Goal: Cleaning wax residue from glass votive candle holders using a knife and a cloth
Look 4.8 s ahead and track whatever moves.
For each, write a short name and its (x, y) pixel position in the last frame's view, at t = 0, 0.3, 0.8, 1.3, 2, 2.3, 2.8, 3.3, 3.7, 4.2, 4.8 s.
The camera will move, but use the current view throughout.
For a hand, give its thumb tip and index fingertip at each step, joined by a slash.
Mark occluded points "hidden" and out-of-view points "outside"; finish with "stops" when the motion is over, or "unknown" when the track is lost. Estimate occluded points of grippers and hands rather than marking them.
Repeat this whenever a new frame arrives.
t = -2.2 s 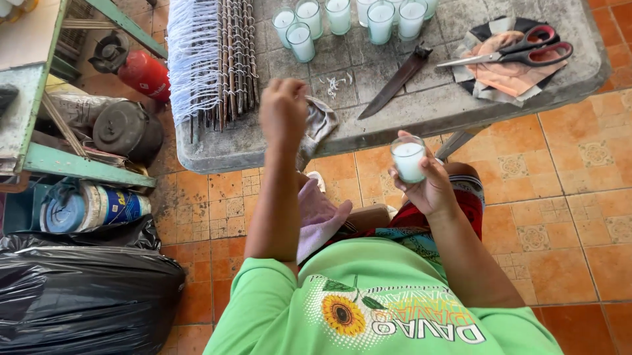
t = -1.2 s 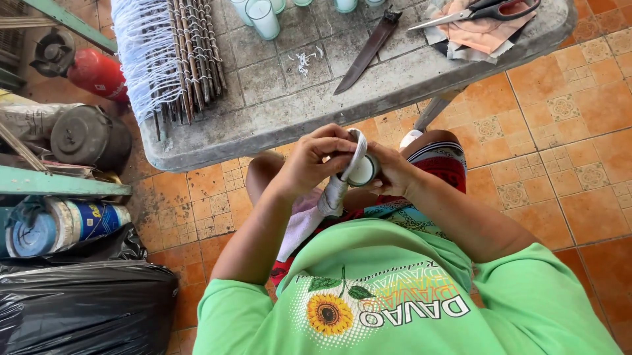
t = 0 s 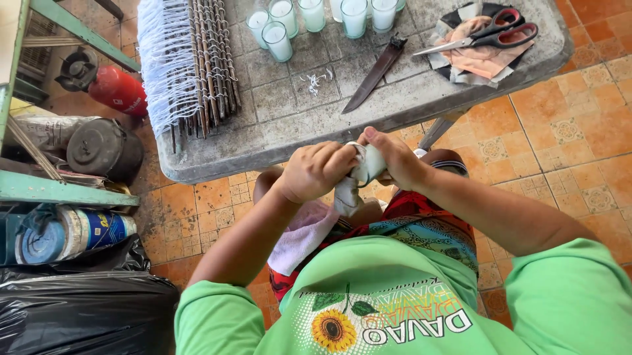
glass votive candle: (369, 163) (368, 161) (368, 152) (370, 155) (399, 128) (397, 146) (371, 156) outside outside outside outside
glass votive candle: (313, 14) (313, 14) (313, 14) (313, 14) (313, 14) (313, 14) (313, 14) (313, 14) (314, 12) (316, 10) (387, 120)
gray wiping cloth: (348, 187) (349, 193) (349, 182) (342, 171) (311, 185) (319, 191) (254, 112) stops
left hand: (351, 158)/(353, 153) (335, 149)/(346, 149) (342, 147)/(342, 141) (351, 155)/(353, 145) (314, 154)/(313, 153) (313, 159)/(316, 159) (330, 136)/(340, 101) outside outside (334, 1)/outside (394, 128)/(406, 98)
right hand: (370, 123)/(356, 155) (381, 178)/(361, 137) (386, 129)/(351, 135) (375, 111)/(354, 150) (411, 108)/(387, 114) (407, 115)/(380, 128) (392, 126)/(364, 135) (370, 161)/(355, 164) (359, 163)/(359, 169) (358, 163)/(358, 169) (377, 147)/(397, 76)

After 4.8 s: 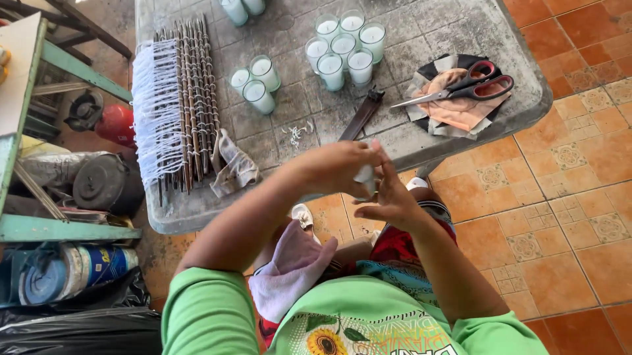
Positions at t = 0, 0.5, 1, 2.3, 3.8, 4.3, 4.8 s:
glass votive candle: (365, 179) (400, 208) (359, 205) (415, 220) (313, 183) (286, 175) (285, 176)
gray wiping cloth: (233, 166) (233, 166) (233, 166) (344, 193) (220, 222) stops
dark metal knife: (362, 115) (364, 119) (235, 153) (348, 184) (240, 170) (210, 216) (200, 217)
left hand: (367, 198)/(378, 166) (360, 139)/(353, 115) (232, 179)/(231, 176) (355, 210)/(363, 203) (248, 184)/(255, 188) (213, 207)/(223, 197) (200, 208)/(210, 203)
right hand: (351, 215)/(370, 141) (384, 227)/(380, 193) (332, 227)/(332, 199) (388, 251)/(392, 214) (282, 206)/(285, 178) (255, 204)/(258, 174) (266, 200)/(259, 168)

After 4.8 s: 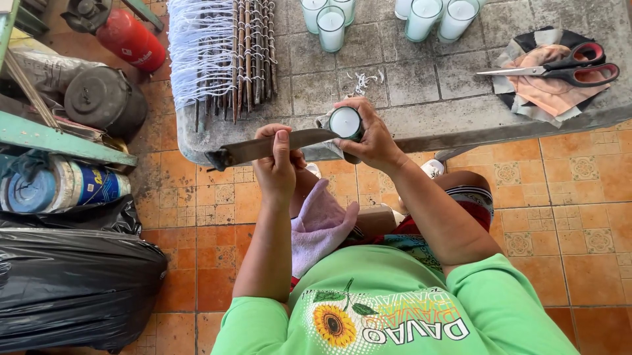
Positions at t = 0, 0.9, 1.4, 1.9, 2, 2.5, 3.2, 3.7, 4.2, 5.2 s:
glass votive candle: (345, 123) (354, 123) (356, 124) (356, 125) (356, 126) (355, 127) (354, 124) (358, 129) (355, 122) (355, 117)
dark metal knife: (272, 146) (276, 147) (299, 141) (303, 145) (302, 146) (303, 141) (281, 118) (362, 117) (369, 73) (296, 135)
left hand: (280, 134)/(287, 132) (287, 130)/(295, 121) (309, 126)/(323, 122) (312, 129)/(329, 122) (313, 129)/(329, 122) (317, 127)/(334, 124) (303, 104)/(321, 110) (346, 119)/(352, 111) (357, 72)/(364, 60) (313, 120)/(321, 110)
right hand: (338, 142)/(339, 105) (332, 138)/(345, 107) (329, 141)/(344, 110) (327, 142)/(342, 111) (327, 141)/(342, 112) (329, 143)/(340, 113) (334, 140)/(337, 112) (333, 136)/(342, 107) (335, 138)/(349, 109) (332, 132)/(353, 100)

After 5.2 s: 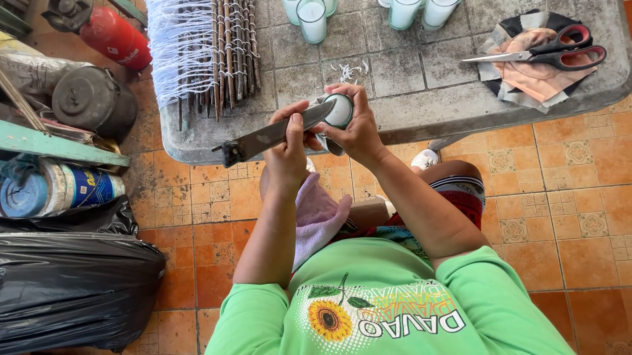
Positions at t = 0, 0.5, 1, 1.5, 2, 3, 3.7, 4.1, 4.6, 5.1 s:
dark metal knife: (278, 132) (285, 132) (288, 132) (276, 113) (287, 115) (260, 115) (274, 128) (277, 125) (281, 129) (284, 127)
left hand: (293, 116)/(302, 106) (303, 117)/(314, 107) (306, 118)/(319, 113) (302, 94)/(311, 93) (324, 100)/(326, 98) (283, 99)/(292, 110) (287, 113)/(300, 108) (287, 108)/(301, 104) (293, 110)/(306, 107) (299, 109)/(312, 108)

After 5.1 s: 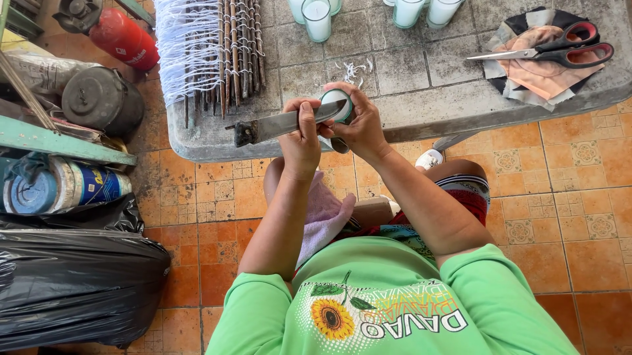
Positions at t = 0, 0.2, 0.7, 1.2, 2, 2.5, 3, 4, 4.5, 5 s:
glass votive candle: (336, 106) (336, 107) (335, 109) (338, 104) (344, 98) (368, 98) (411, 72) (413, 59) (414, 58) (419, 66)
dark metal knife: (287, 122) (288, 120) (284, 110) (241, 92) (254, 75) (367, 55) (284, 60) (405, 115) (321, 54) (281, 85)
left hand: (303, 104)/(316, 104) (305, 105)/(318, 106) (310, 102)/(321, 107) (259, 71)/(277, 72) (278, 65)/(292, 54) (381, 66)/(368, 59) (298, 34)/(322, 21) (383, 101)/(407, 67) (351, 28)/(359, 26) (319, 50)/(309, 59)
right hand: (317, 124)/(331, 86) (318, 126)/(329, 88) (318, 127)/(327, 91) (319, 124)/(333, 80) (349, 91)/(370, 53) (347, 111)/(402, 48) (395, 82)/(415, 50) (397, 64)/(413, 42) (395, 73)/(410, 39) (392, 83)/(418, 50)

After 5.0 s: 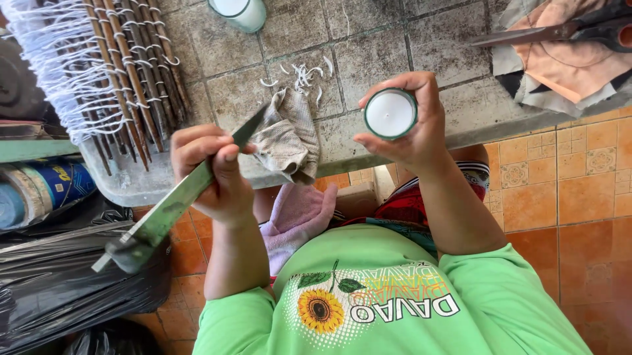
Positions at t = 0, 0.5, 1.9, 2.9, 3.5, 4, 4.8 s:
glass votive candle: (391, 113) (402, 126) (259, 152) (358, 224) (369, 233) (371, 226) (373, 217)
gray wiping cloth: (286, 138) (286, 138) (169, 221) (332, 188) (361, 194) (360, 181) (358, 174)
dark metal knife: (193, 185) (191, 138) (210, 145) stops
left hand: (230, 147)/(223, 143) (200, 175)/(185, 142) (51, 324)/(69, 322) (316, 222)/(331, 205) (353, 226)/(353, 214) (356, 226)/(353, 212) (334, 205)/(346, 194)
right hand: (355, 137)/(389, 86) (362, 148)/(385, 107) (228, 171)/(242, 130) (379, 214)/(352, 208) (385, 216)/(360, 200) (394, 193)/(362, 207) (393, 243)/(374, 191)

